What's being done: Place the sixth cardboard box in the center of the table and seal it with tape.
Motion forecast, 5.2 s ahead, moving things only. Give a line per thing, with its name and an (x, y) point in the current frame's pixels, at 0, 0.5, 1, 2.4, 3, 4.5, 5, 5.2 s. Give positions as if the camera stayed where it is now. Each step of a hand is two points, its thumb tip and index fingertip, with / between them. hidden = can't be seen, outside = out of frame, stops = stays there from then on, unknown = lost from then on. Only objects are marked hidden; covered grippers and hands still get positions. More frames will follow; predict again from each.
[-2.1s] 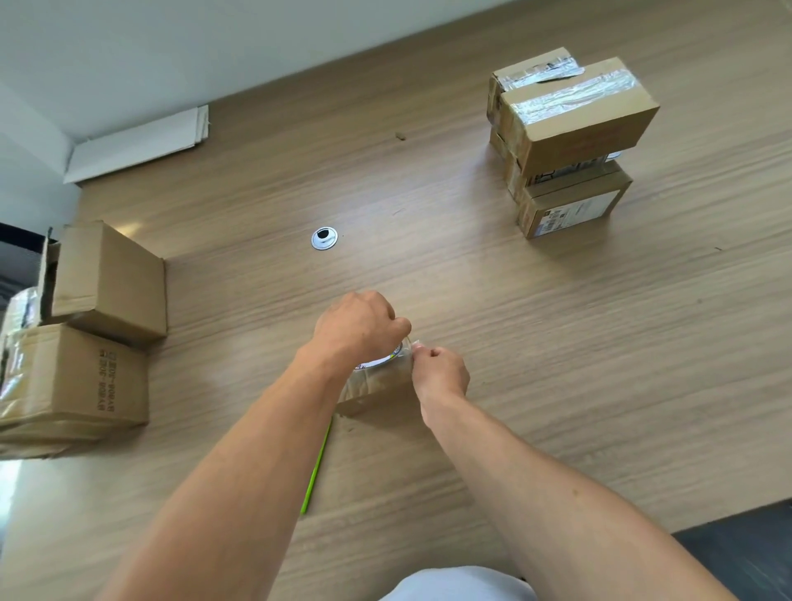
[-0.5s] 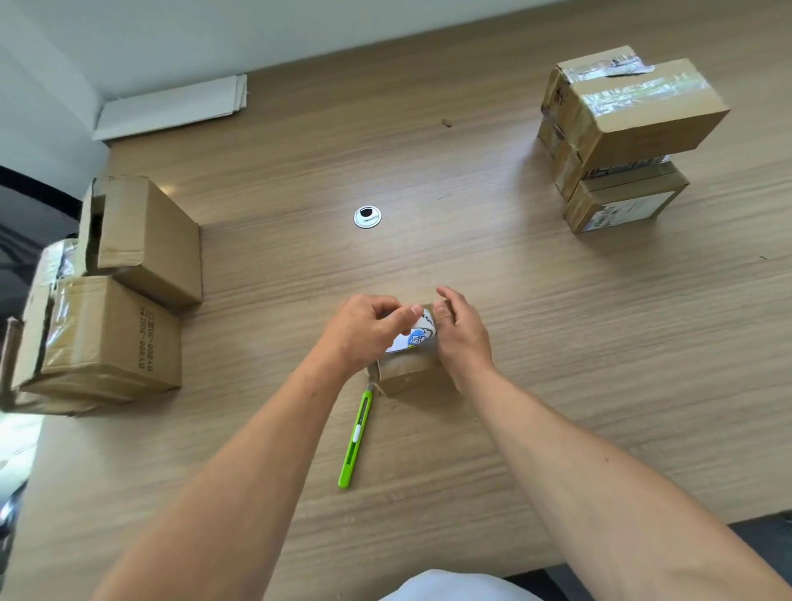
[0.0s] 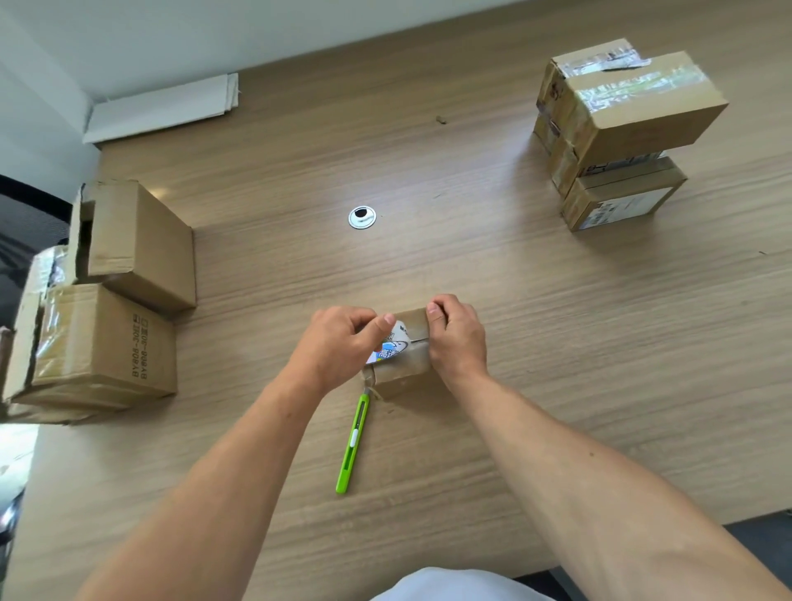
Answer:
small cardboard box: (405, 354) (403, 357) (401, 352) (400, 350) (415, 345) (474, 350) stops
roll of clear tape with white printed core: (387, 343) (388, 343) (361, 354) (351, 372) (354, 360) (514, 311) (502, 316) (499, 318)
left hand: (389, 315)/(367, 349) (393, 306)/(376, 342) (373, 318)/(342, 351) (360, 343)/(335, 376) (349, 341)/(341, 366) (516, 290)/(487, 325) (505, 294)/(460, 324) (504, 293)/(466, 322)
right hand: (432, 307)/(427, 308) (416, 317)/(414, 309) (416, 319)/(414, 309) (423, 318)/(418, 294) (443, 317)/(450, 288) (496, 295)/(479, 293) stops

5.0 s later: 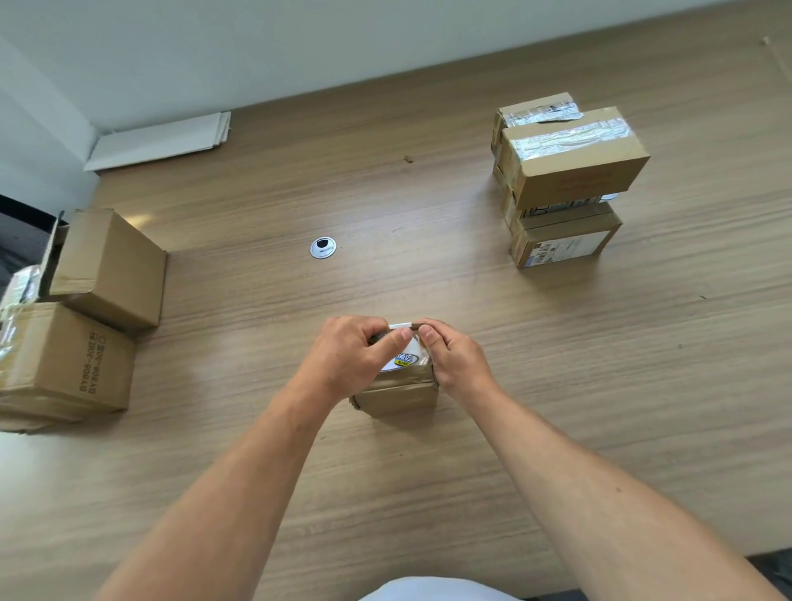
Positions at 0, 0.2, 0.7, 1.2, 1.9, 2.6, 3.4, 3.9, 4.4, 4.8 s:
small cardboard box: (397, 382) (396, 382) (398, 378) (395, 375) (394, 377) (392, 372) (392, 369) (393, 369) (396, 376) (421, 381)
roll of clear tape with white printed core: (405, 351) (401, 353) (403, 352) (385, 353) (383, 357) (358, 356) (304, 369) (321, 370) (367, 359) (427, 355)
left hand: (406, 331)/(367, 357) (407, 329)/(370, 356) (396, 333)/(387, 364) (379, 335)/(354, 365) (366, 336)/(352, 374) (348, 331)/(324, 365) (302, 334)/(276, 377) (318, 334)/(298, 379) (366, 322)/(333, 362) (432, 324)/(398, 361)
right hand: (423, 326)/(410, 327) (417, 329)/(413, 323) (426, 342)/(427, 316) (423, 339)/(429, 318) (411, 347)/(415, 329) (394, 340)/(410, 335) (390, 341)/(416, 330) (395, 342)/(408, 339) (428, 340)/(433, 344) (438, 338)/(440, 336)

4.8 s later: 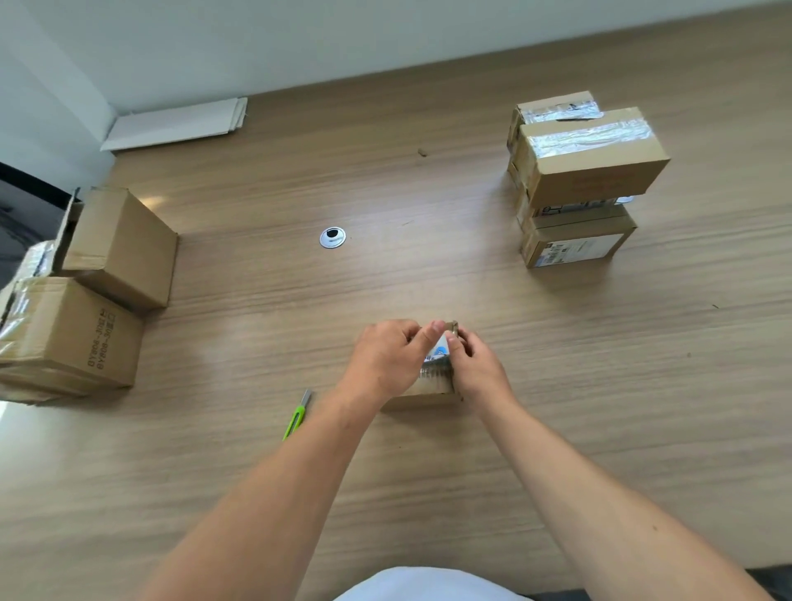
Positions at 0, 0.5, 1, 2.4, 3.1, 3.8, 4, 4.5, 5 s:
small cardboard box: (424, 374) (416, 372) (413, 371) (412, 364) (393, 362) (407, 372) (413, 373) (408, 370) (404, 367)
roll of clear tape with white printed core: (432, 348) (412, 349) (397, 350) (348, 368) (352, 350) (402, 344) (420, 344) (407, 346) (384, 348)
left hand: (439, 318)/(403, 353) (424, 324)/(385, 355) (418, 324)/(392, 346) (356, 351)/(334, 376) (352, 341)/(356, 346) (421, 335)/(417, 331) (424, 342)/(417, 353) (409, 331)/(387, 351) (393, 339)/(372, 359)
right hand: (443, 333)/(446, 331) (450, 338)/(457, 329) (424, 337)/(448, 326) (444, 336)/(458, 301) (439, 340)/(444, 323) (428, 315)/(437, 303) (438, 335)/(441, 308) (439, 331)/(443, 310) (413, 331)/(438, 312)

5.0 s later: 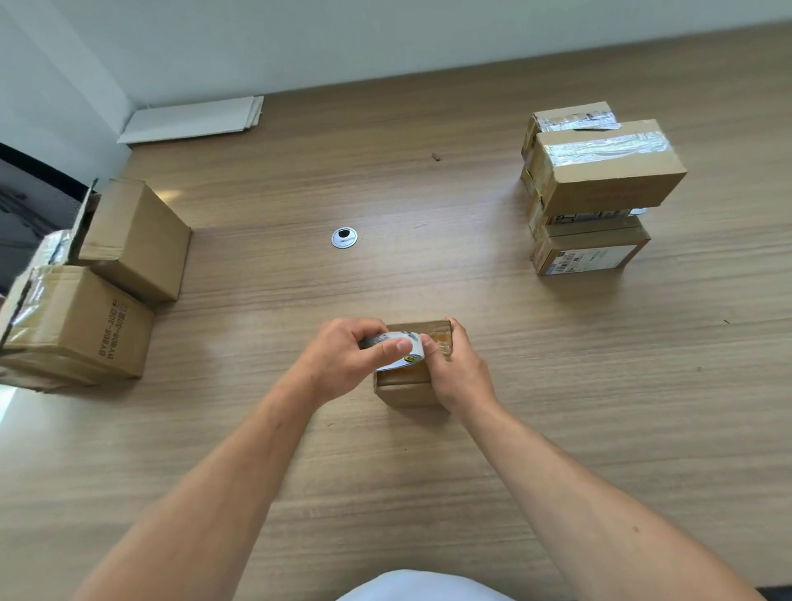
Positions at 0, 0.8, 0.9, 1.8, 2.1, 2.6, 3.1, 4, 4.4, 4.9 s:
roll of clear tape with white printed core: (397, 349) (348, 370) (355, 372) (361, 386) (359, 387) (356, 389) (355, 388) (355, 398) (370, 390) (374, 395)
green utility knife: (287, 448) (287, 448) (287, 448) (286, 449) (286, 449) (295, 389) (314, 351) (308, 336) (305, 436) (301, 453)
left hand: (407, 340)/(384, 360) (353, 350)/(332, 372) (359, 353)/(342, 378) (337, 359)/(351, 358) (309, 416)/(294, 407) (303, 394)/(309, 377) (355, 360)/(360, 352) (344, 341)/(343, 338) (329, 409)/(313, 400) (381, 380)/(383, 371)

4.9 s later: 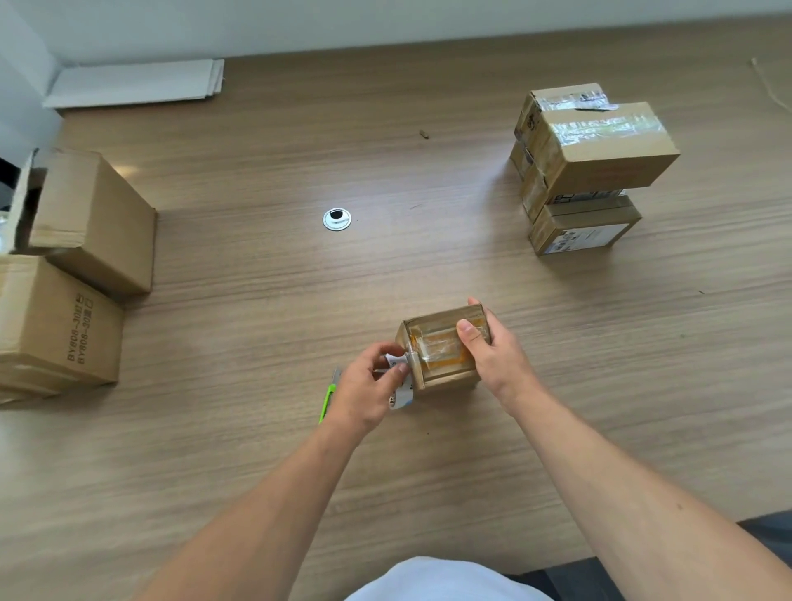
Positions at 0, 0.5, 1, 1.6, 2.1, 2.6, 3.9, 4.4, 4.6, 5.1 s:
roll of clear tape with white printed core: (398, 382) (394, 384) (384, 383) (370, 382) (285, 431) (229, 425) (212, 427) (206, 426) (199, 422) (199, 422)
left hand: (404, 366)/(406, 357) (395, 365)/(401, 371) (392, 326)/(397, 335) (356, 346)/(362, 348) (279, 385)/(287, 384) (234, 410)/(246, 377) (213, 453)/(210, 440) (204, 447)/(204, 447) (184, 424)/(182, 436) (224, 348)/(233, 346)
right hand: (457, 320)/(466, 300) (453, 319)/(463, 301) (453, 314)/(460, 307) (425, 301)/(420, 279) (282, 373)/(289, 377) (248, 369)/(248, 376) (219, 377)/(237, 358) (238, 363)/(241, 363) (242, 368)/(243, 372) (276, 342)/(273, 349)

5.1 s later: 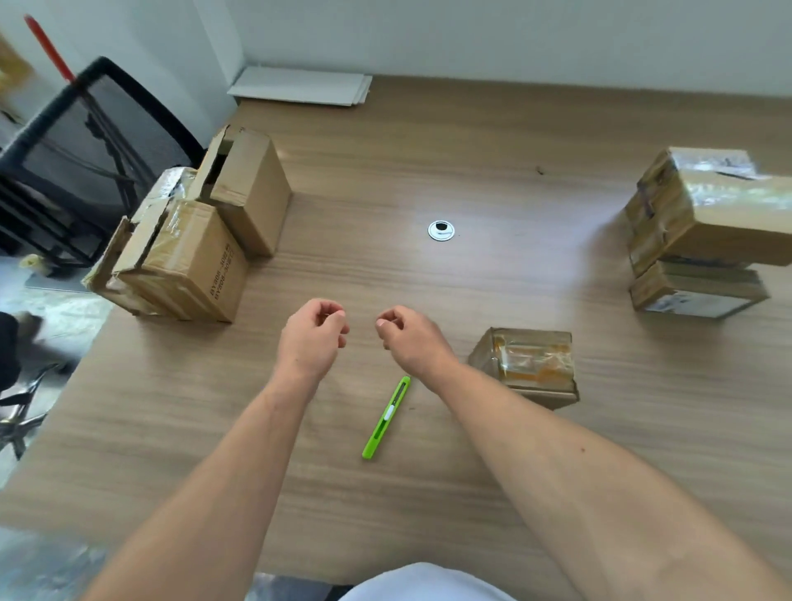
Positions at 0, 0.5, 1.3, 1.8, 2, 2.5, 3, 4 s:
small cardboard box: (527, 366) (527, 366) (512, 364) (508, 370) (505, 376) (497, 377) stops
left hand: (336, 315)/(344, 315) (469, 335)/(472, 336) (518, 351)/(493, 338) (485, 354)/(475, 332) (475, 357)/(463, 337) (493, 362)/(488, 360) (469, 364)/(484, 359) (473, 362)/(487, 363)
right hand: (378, 322)/(373, 328) (525, 302)/(515, 301) (518, 350)/(534, 339) (534, 352)/(546, 335) (536, 355)/(542, 340) (498, 367)/(517, 347) (524, 361)/(523, 349) (517, 359)/(517, 351)

